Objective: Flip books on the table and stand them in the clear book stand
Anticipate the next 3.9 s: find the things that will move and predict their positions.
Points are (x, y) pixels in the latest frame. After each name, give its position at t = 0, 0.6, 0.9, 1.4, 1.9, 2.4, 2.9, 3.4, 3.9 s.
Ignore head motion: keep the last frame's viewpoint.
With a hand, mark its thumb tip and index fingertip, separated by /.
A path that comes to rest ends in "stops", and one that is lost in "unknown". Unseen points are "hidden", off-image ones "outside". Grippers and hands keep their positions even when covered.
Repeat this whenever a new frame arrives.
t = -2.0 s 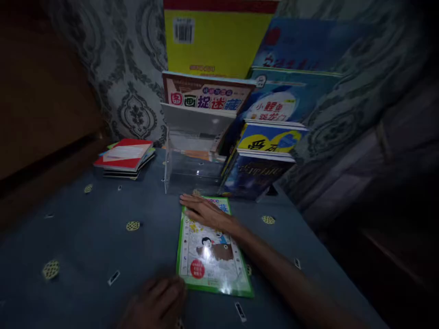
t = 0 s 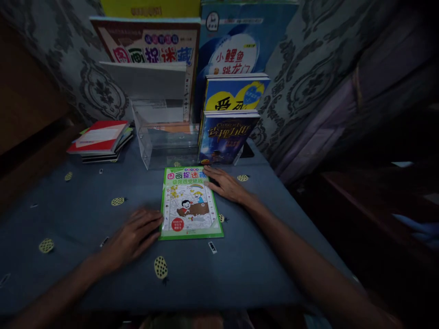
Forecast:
left hand: (157, 232)/(167, 220) (216, 259)/(222, 244) (221, 245)/(226, 232) (173, 178)/(176, 175) (200, 176)/(206, 173) (215, 229)/(225, 221) (175, 186)/(174, 173) stops
right hand: (204, 183)/(200, 171) (204, 183)/(199, 171) (205, 183)/(200, 170) (206, 183)/(199, 172) (212, 173)/(207, 160) (208, 179)/(202, 168) (193, 185)/(200, 171) (188, 199)/(195, 181) (193, 183)/(196, 172)

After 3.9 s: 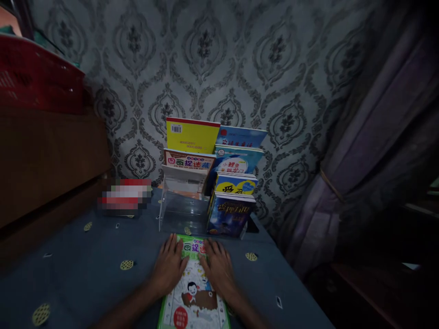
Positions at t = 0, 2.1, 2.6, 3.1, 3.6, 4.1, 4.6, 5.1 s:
green picture book: (193, 285) (192, 268) (190, 250) (181, 244) (184, 155) (190, 156) (187, 168) (189, 169)
left hand: (185, 257)/(182, 241) (176, 233)/(175, 228) (167, 233)/(170, 224) (163, 236)/(165, 224) (164, 161)/(162, 155) (172, 158)/(171, 150) (169, 168)/(168, 160) (170, 168)/(170, 164)
right hand: (201, 254)/(203, 241) (210, 266)/(213, 248) (212, 259)/(213, 244) (204, 249)/(200, 234) (207, 168)/(202, 167) (208, 162)/(204, 160) (205, 172)/(203, 167) (206, 174)/(203, 170)

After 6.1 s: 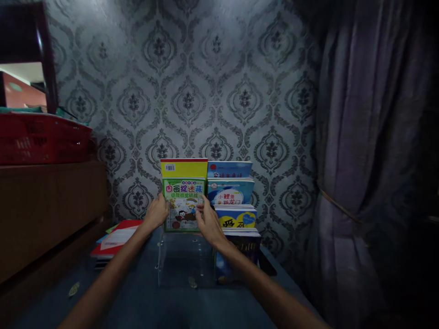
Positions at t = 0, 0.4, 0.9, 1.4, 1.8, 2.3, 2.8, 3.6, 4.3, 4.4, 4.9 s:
left hand: (166, 202)/(166, 198) (165, 195)/(167, 194) (169, 186)/(169, 189) (168, 182)/(166, 182) (170, 183)/(160, 172) (169, 178)/(168, 175) (171, 179)/(168, 177) (170, 175)/(171, 179) stops
right hand: (198, 210)/(200, 192) (197, 214)/(197, 197) (195, 216)/(195, 200) (195, 217)/(196, 201) (196, 217)/(195, 202) (196, 217)/(195, 201) (201, 217)/(201, 201) (210, 160)/(214, 166) (210, 159)/(213, 166) (210, 159)/(214, 166) (209, 164)/(215, 166)

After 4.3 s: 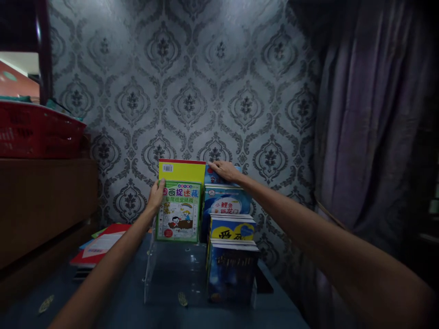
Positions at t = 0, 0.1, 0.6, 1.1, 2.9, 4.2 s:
left hand: (164, 178)/(167, 181) (164, 178)/(166, 181) (163, 178)/(165, 182) (164, 178)/(164, 183) (160, 180)/(161, 183) (120, 272)/(120, 242)
right hand: (208, 163)/(211, 171) (208, 163)/(212, 171) (206, 168)/(212, 171) (209, 172)/(215, 161) (196, 210)/(189, 201) (186, 236)/(181, 223)

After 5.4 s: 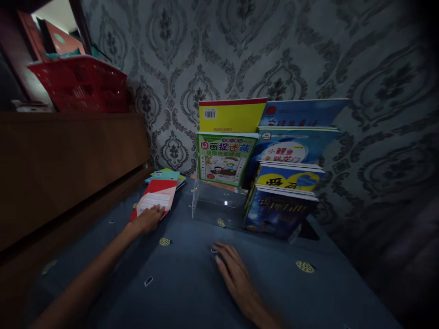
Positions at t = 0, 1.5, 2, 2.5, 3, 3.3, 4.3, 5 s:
red book with white panel: (155, 200) (230, 270) stops
left hand: (154, 219)/(165, 208) (188, 278)/(214, 278) (191, 246)/(205, 238) (187, 233)/(199, 220) (190, 234)/(200, 223) (193, 237)/(201, 229) (195, 242)/(203, 236) (247, 272)/(256, 264)
right hand: (217, 259)/(209, 248) (218, 271)/(210, 258) (214, 268)/(207, 253) (198, 241)/(193, 237) (188, 283)/(180, 275) (188, 289)/(180, 281) (265, 256)/(259, 251) (266, 257)/(258, 250)

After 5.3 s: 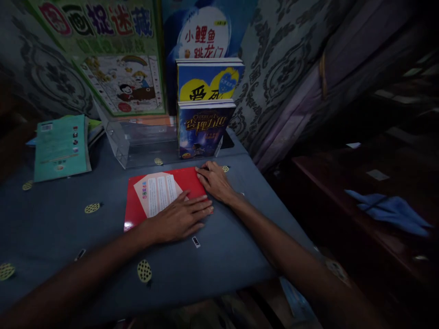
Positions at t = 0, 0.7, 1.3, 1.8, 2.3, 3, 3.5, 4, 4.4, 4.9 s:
red book with white panel: (165, 198) (165, 198) (165, 199) (169, 221) (176, 203) stops
left hand: (204, 224)/(217, 211) (198, 217)/(214, 208) (159, 189)/(166, 174) (160, 201)/(159, 192) (164, 192)/(160, 191) (184, 174)/(189, 169) (187, 178)/(193, 171) (207, 223)/(214, 214) (209, 231)/(217, 220) (209, 233)/(216, 219)
right hand: (198, 174)/(193, 170) (197, 178)/(190, 171) (199, 181)/(195, 182) (205, 176)/(202, 176) (192, 174)/(183, 167) (195, 171)/(188, 160) (197, 169)/(191, 157) (194, 172)/(186, 162) (188, 173)/(181, 166) (185, 175)/(180, 165)

